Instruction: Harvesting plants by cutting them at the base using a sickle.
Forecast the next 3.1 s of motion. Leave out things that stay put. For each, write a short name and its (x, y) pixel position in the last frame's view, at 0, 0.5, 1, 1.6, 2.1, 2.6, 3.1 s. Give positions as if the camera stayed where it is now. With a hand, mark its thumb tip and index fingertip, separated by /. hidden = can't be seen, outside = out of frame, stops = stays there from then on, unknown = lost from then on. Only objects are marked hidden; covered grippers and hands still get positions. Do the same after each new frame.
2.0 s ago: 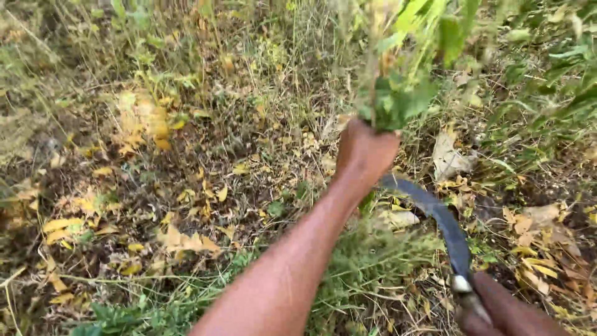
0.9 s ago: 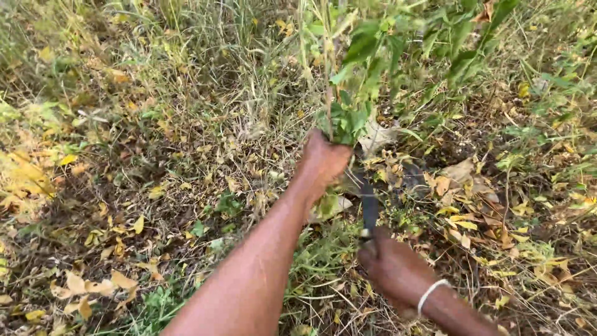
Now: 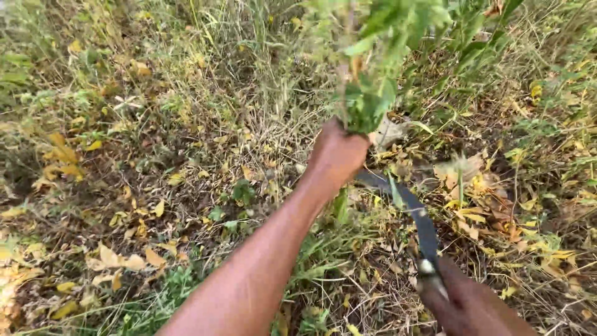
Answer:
curved steel sickle: (424, 226) (370, 189) (514, 237) (541, 147) (381, 226) (398, 275) (400, 244)
bunch of broad-leaved green plants: (368, 79) (392, 137) (368, 267) (355, 300) (346, 298) stops
left hand: (359, 143)/(360, 143) (305, 200)/(308, 182) (244, 318)/(243, 316) (237, 318)/(230, 308) outside/(301, 271) outside/(318, 269) (310, 327)/(310, 256)
right hand: (428, 296)/(426, 281) (373, 243)/(377, 234) (502, 257)/(487, 251) (526, 207)/(536, 217) (406, 293)/(415, 285) (414, 322)/(414, 326) (414, 291)/(433, 324)

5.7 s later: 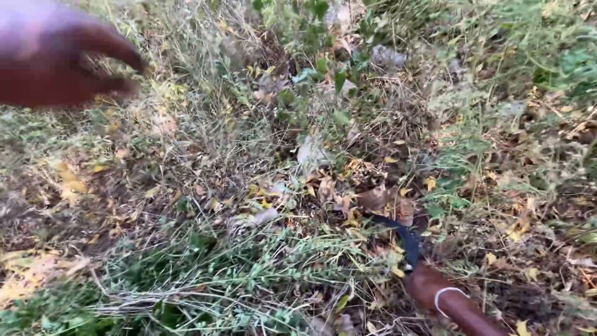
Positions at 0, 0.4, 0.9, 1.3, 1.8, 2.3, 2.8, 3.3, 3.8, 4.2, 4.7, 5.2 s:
curved steel sickle: (409, 243) (406, 237) (414, 242) (433, 278) (422, 269) (467, 285) outside outside (471, 290) (479, 324) (527, 308) (578, 313)
bunch of wispy green weeds: hidden hidden (518, 159) (531, 161) (503, 171) (490, 141) (497, 168) (483, 174) (529, 191) (503, 167) (473, 138) (525, 145)
left hand: (136, 93)/(143, 68) (345, 186)/(354, 179) (411, 206)/(410, 206) (429, 201)/(433, 208) (400, 192)/(403, 202) (419, 176)/(424, 185) (449, 252)/(456, 215) (454, 248)/(461, 216) (473, 260)/(486, 246) (463, 234)/(458, 245) (462, 195)/(449, 209) (515, 204)/(497, 227)
right hand: (403, 276)/(412, 280) (401, 271)/(410, 279) (412, 277)/(421, 277) (420, 326)/(426, 323) (409, 304)/(416, 309) outside outside outside outside/(468, 323) outside outside outside

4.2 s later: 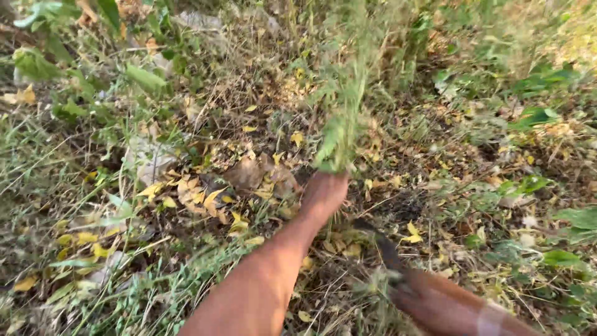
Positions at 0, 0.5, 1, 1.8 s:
curved steel sickle: (387, 248) (416, 213) (450, 197) (496, 273)
bunch of wispy green weeds: (350, 103) (318, 81) (361, 71) (489, 118)
left hand: (345, 176)/(345, 188) (332, 137)/(326, 157) (380, 123)/(374, 153) (476, 191)/(457, 214)
right hand: (409, 308)/(397, 290) (439, 277)/(439, 272) (455, 257)/(471, 274) outside

